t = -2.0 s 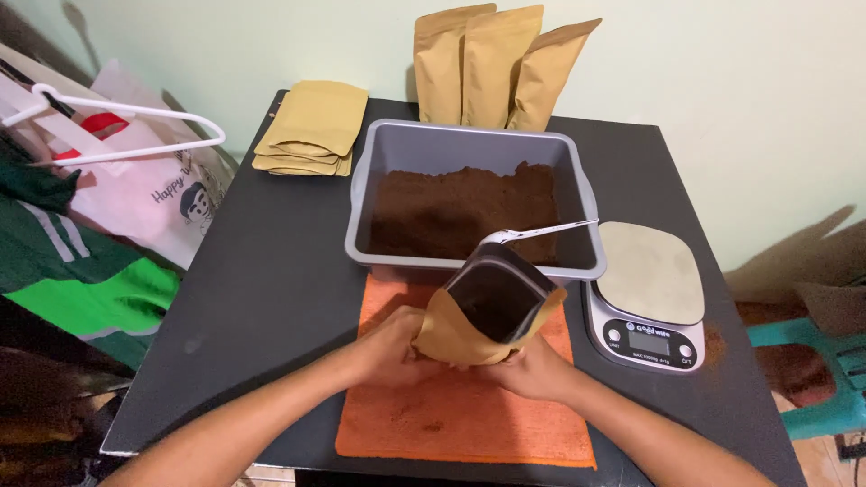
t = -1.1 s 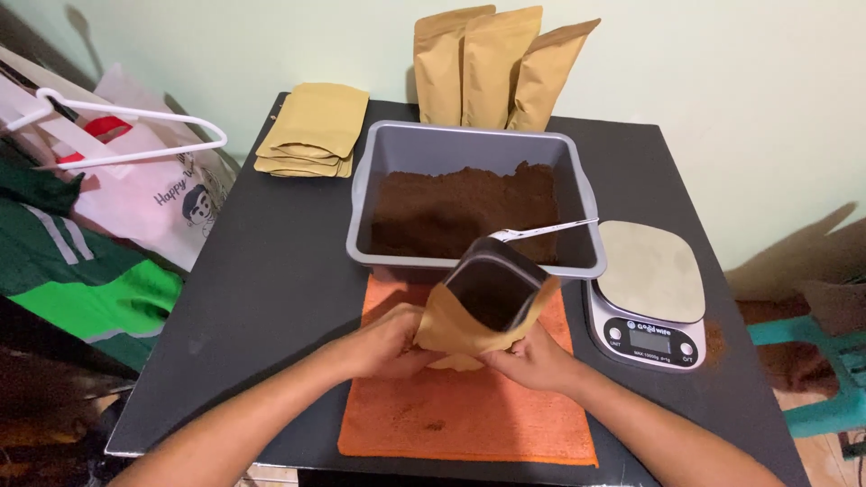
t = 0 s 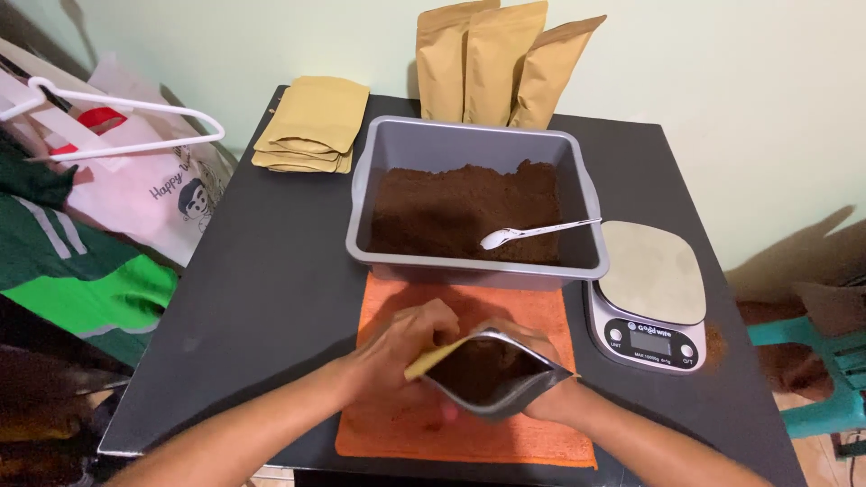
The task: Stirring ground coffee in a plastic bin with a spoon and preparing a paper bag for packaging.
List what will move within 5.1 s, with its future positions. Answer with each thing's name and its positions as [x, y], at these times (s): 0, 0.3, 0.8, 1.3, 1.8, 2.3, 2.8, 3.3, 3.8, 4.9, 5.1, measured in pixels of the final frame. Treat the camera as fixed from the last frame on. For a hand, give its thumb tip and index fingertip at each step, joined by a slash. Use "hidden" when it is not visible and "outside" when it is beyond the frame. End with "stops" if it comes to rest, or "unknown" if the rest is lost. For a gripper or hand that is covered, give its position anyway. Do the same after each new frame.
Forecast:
open kraft paper pouch: [487, 371] [483, 370] [496, 388] [482, 309] [479, 295] [482, 296] [476, 293] [475, 289] [473, 298] stops
left hand: [450, 394]/[452, 346] [447, 362]/[459, 351] [478, 465]/[497, 328] [457, 375]/[464, 337] [456, 355]/[459, 337] [450, 353]/[455, 340] [426, 343]/[434, 338] [440, 359]/[436, 336] [453, 357]/[454, 339] [448, 362]/[448, 346] [451, 362]/[449, 345]
right hand: [494, 357]/[482, 368] [476, 386]/[471, 338] [470, 396]/[473, 298] [461, 367]/[457, 327] [468, 359]/[457, 326] [459, 356]/[455, 320] [483, 355]/[469, 332] [469, 360]/[460, 328] [466, 363]/[456, 349] [463, 365]/[458, 333] [467, 359]/[462, 336]

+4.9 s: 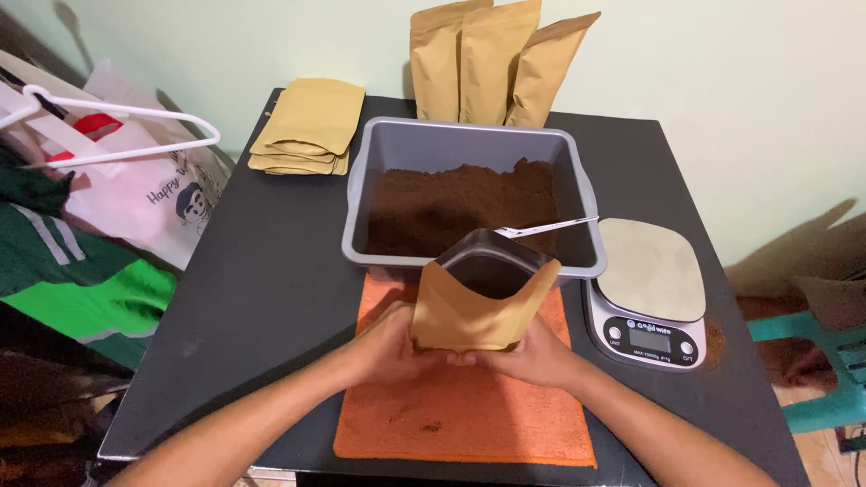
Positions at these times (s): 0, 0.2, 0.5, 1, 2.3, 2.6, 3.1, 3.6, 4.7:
open kraft paper pouch: [479, 298] [476, 297] [478, 299] [481, 309] [476, 298] [473, 294] [476, 288] [476, 305] [483, 334]
left hand: [447, 361]/[447, 345] [451, 360]/[448, 343] [437, 347]/[439, 340] [451, 346]/[425, 344] [459, 373]/[462, 333] [454, 356]/[456, 332] [459, 353]/[458, 328] [459, 354]/[456, 335] [461, 357]/[459, 344]
right hand: [463, 363]/[457, 331] [466, 357]/[461, 334] [469, 353]/[465, 326] [466, 363]/[467, 335] [465, 368]/[458, 319] [461, 376]/[456, 325] [454, 360]/[451, 322] [466, 358]/[463, 318] [479, 359]/[474, 341]

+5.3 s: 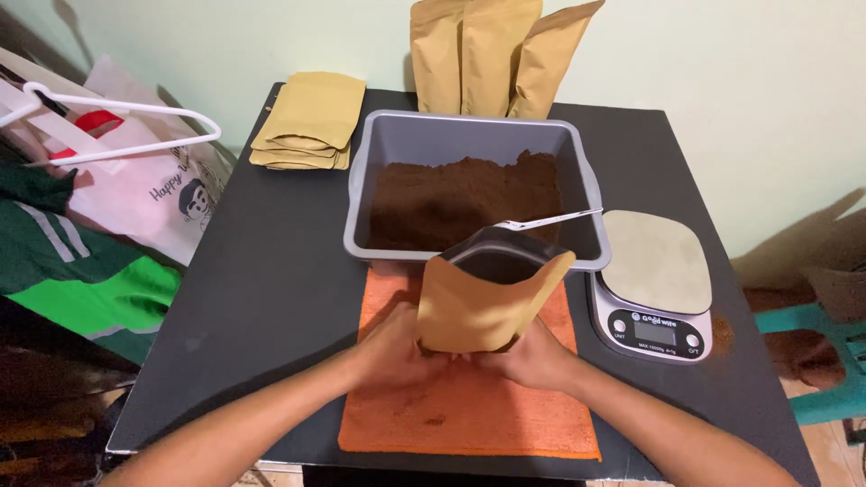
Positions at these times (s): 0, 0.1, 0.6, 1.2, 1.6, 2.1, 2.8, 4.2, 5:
open kraft paper pouch: [484, 295] [485, 295] [496, 303] [488, 313] [484, 320] [490, 339] [495, 387] [483, 311] [486, 322]
left hand: [454, 359]/[459, 342] [453, 359]/[461, 339] [459, 355]/[468, 333] [463, 362]/[460, 337] [468, 363]/[450, 336] [472, 372]/[463, 347] [480, 441]/[482, 354] [461, 371]/[469, 351] [472, 370]/[455, 364]
right hand: [470, 362]/[460, 322] [471, 360]/[461, 319] [476, 352]/[459, 332] [472, 364]/[463, 343] [473, 365]/[467, 345] [472, 381]/[467, 372] [474, 409]/[466, 330] [473, 372]/[459, 340] [473, 372]/[463, 374]

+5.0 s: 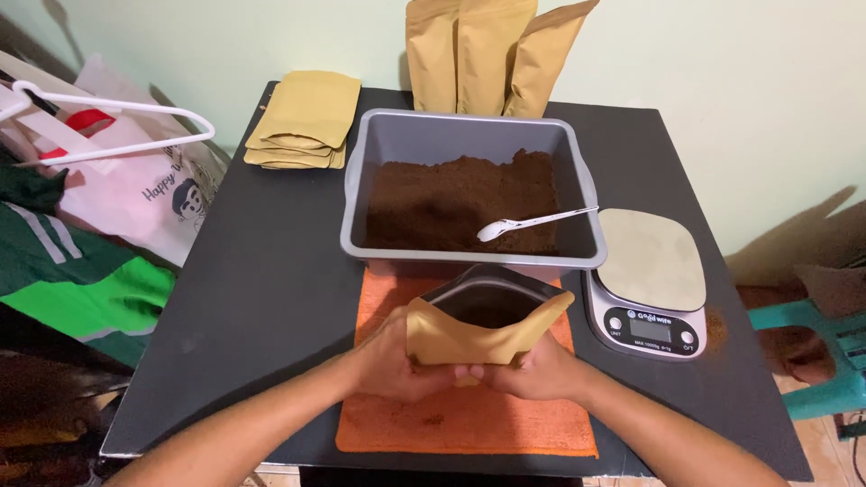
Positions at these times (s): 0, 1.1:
left hand: [467, 369]/[449, 362] [471, 323]/[469, 335]
right hand: [467, 370]/[457, 372] [484, 313]/[476, 299]

